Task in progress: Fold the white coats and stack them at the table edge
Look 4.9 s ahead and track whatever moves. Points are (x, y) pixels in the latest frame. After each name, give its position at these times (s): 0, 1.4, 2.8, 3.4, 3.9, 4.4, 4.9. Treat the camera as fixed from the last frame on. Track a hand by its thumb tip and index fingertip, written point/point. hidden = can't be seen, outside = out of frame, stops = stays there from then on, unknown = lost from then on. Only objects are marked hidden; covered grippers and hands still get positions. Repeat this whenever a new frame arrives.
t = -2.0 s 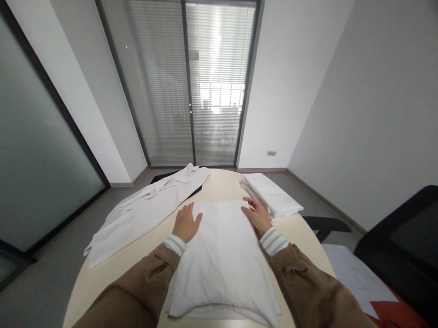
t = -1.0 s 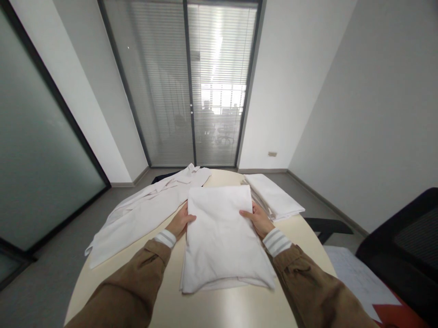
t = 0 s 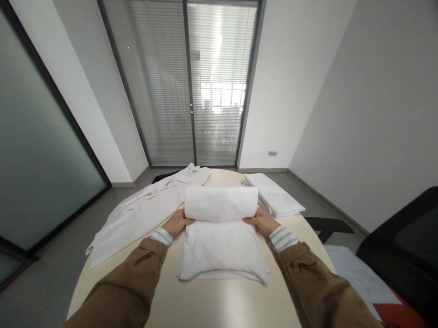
left hand: (198, 224)/(200, 212) (194, 216)/(189, 214) (193, 204)/(193, 196) (216, 239)/(222, 220) (220, 242)/(217, 215) (222, 251)/(217, 216) (222, 253)/(217, 216)
right hand: (244, 222)/(239, 210) (246, 217)/(251, 218) (243, 211)/(240, 203) (228, 219)/(224, 208) (219, 229)/(217, 213) (218, 227)/(218, 213) (221, 223)/(222, 210)

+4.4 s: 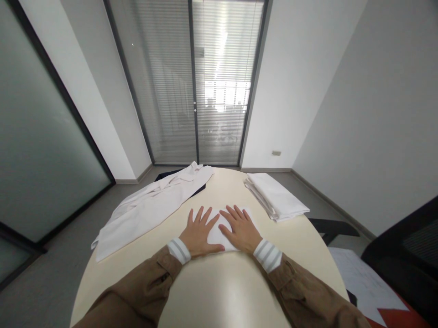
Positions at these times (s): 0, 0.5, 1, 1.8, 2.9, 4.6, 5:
folded white coat: (222, 230) (222, 230) (222, 230) (226, 228) (241, 192) (279, 189) (279, 189)
left hand: (224, 250)/(219, 215) (224, 252)/(220, 216) (224, 246)/(220, 216) (204, 214)/(201, 205) (198, 205)/(201, 203) (206, 217)/(208, 211) (206, 216)/(207, 209)
right hand: (220, 226)/(221, 212) (223, 222)/(224, 209) (231, 216)/(234, 206) (243, 212)/(241, 208) (261, 196)/(260, 189) (292, 193)/(313, 188) (273, 202)/(272, 191)

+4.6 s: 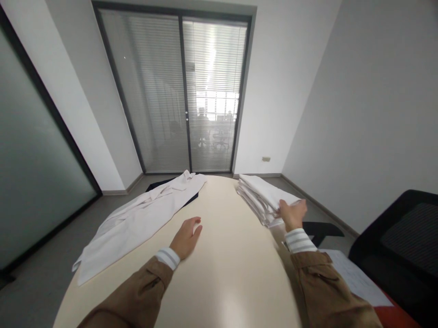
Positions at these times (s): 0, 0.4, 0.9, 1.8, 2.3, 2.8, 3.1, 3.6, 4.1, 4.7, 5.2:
white collared coat: (140, 219) (140, 219) (140, 219) (140, 219) (142, 212) (173, 242) (173, 238) (203, 222) (200, 225) (204, 235) (208, 253)
left hand: (200, 226)/(201, 220) (199, 225)/(200, 218) (166, 215)/(165, 216) (142, 207)/(138, 204) (156, 189)/(158, 189) (218, 242)/(221, 240) (209, 235)/(202, 217) (196, 200)/(200, 198) (186, 200)/(187, 193) (176, 214)/(173, 209) (169, 228)/(166, 221)
right hand: (280, 198)/(299, 192) (264, 207)/(262, 197) (247, 212)/(242, 204) (243, 218)/(238, 212) (243, 219)/(238, 213) (233, 231)/(224, 215) (230, 232)/(221, 220) (231, 232)/(226, 219) (233, 232)/(221, 225) (226, 247)/(221, 229) (262, 299)/(234, 239)

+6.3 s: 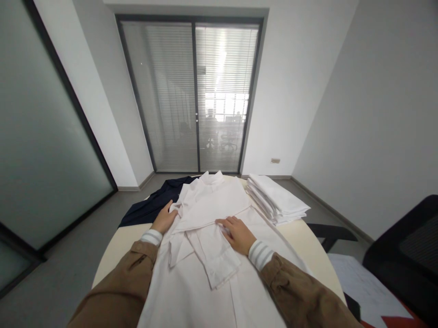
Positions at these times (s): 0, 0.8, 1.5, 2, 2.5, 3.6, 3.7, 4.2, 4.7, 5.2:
left hand: (175, 210)/(175, 201) (166, 205)/(166, 207) (169, 208)/(169, 211) (171, 208)/(170, 210) (172, 205)/(171, 207) (171, 207)/(172, 198) (170, 207)/(174, 200) (183, 203)/(185, 200) (192, 217)/(195, 214) (192, 239)/(183, 238)
right hand: (223, 232)/(217, 222) (222, 238)/(221, 244) (237, 248)/(236, 242) (245, 235)/(246, 227) (244, 244)/(250, 243) (250, 233)/(245, 216) (250, 237)/(247, 217) (254, 213)/(251, 210) (256, 207)/(255, 209) (239, 216)/(241, 207)

